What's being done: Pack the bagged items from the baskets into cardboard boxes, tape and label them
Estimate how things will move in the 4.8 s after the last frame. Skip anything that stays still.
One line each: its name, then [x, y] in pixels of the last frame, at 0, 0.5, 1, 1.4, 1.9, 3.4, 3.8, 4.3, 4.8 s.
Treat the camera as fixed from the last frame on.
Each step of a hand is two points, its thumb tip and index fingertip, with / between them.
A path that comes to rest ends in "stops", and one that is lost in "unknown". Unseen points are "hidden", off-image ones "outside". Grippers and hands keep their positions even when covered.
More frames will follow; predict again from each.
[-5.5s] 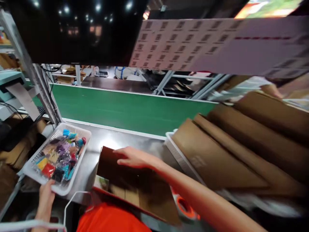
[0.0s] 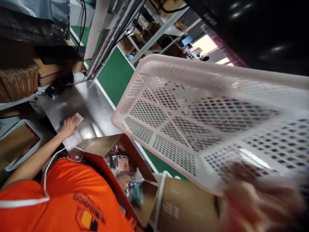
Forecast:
brown cardboard box: [123, 177] [128, 179] [136, 181] [136, 181] [136, 181] [124, 167] [121, 166] [113, 170] [113, 179]
bunch of colorful bagged items: [125, 175] [125, 175] [125, 175] [130, 170] [120, 165] [124, 164] hidden hidden hidden
orange tape dispenser: hidden hidden [138, 212] [138, 212] [138, 212] [138, 212] [138, 212] [138, 212] [152, 213]
paper label: [78, 119] [74, 123] [72, 123] [76, 120] stops

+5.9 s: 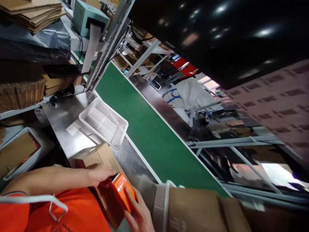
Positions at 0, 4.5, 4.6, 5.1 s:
brown cardboard box: [104, 177] [146, 220] stops
orange tape dispenser: [123, 192] outside outside [135, 220]
left hand: [122, 173]/[114, 179] outside/[131, 227] [143, 231]/[131, 218] [149, 177]/[146, 177]
right hand: [125, 205]/[124, 188] outside outside [130, 228]/[140, 218]

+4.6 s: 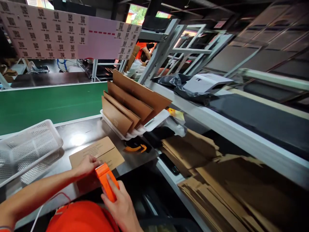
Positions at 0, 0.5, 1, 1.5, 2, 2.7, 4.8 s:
brown cardboard box: [97, 161] [97, 161] [96, 164] [96, 158] [90, 144] [87, 122] [86, 155]
orange tape dispenser: [107, 180] [101, 164] [100, 162] [107, 175] [94, 147] [103, 158] hidden
left hand: [104, 164]/[98, 169] [87, 135]/[85, 138] [87, 145]/[86, 144] [94, 182]/[90, 155] [82, 138]/[80, 133] [79, 122]/[77, 121] [61, 168]/[61, 170]
right hand: [106, 192]/[105, 173] [102, 173]/[102, 159] [101, 169]/[101, 158] [108, 180]/[106, 167] [95, 155]/[97, 145] [103, 164]/[102, 154] [77, 162]/[81, 151]

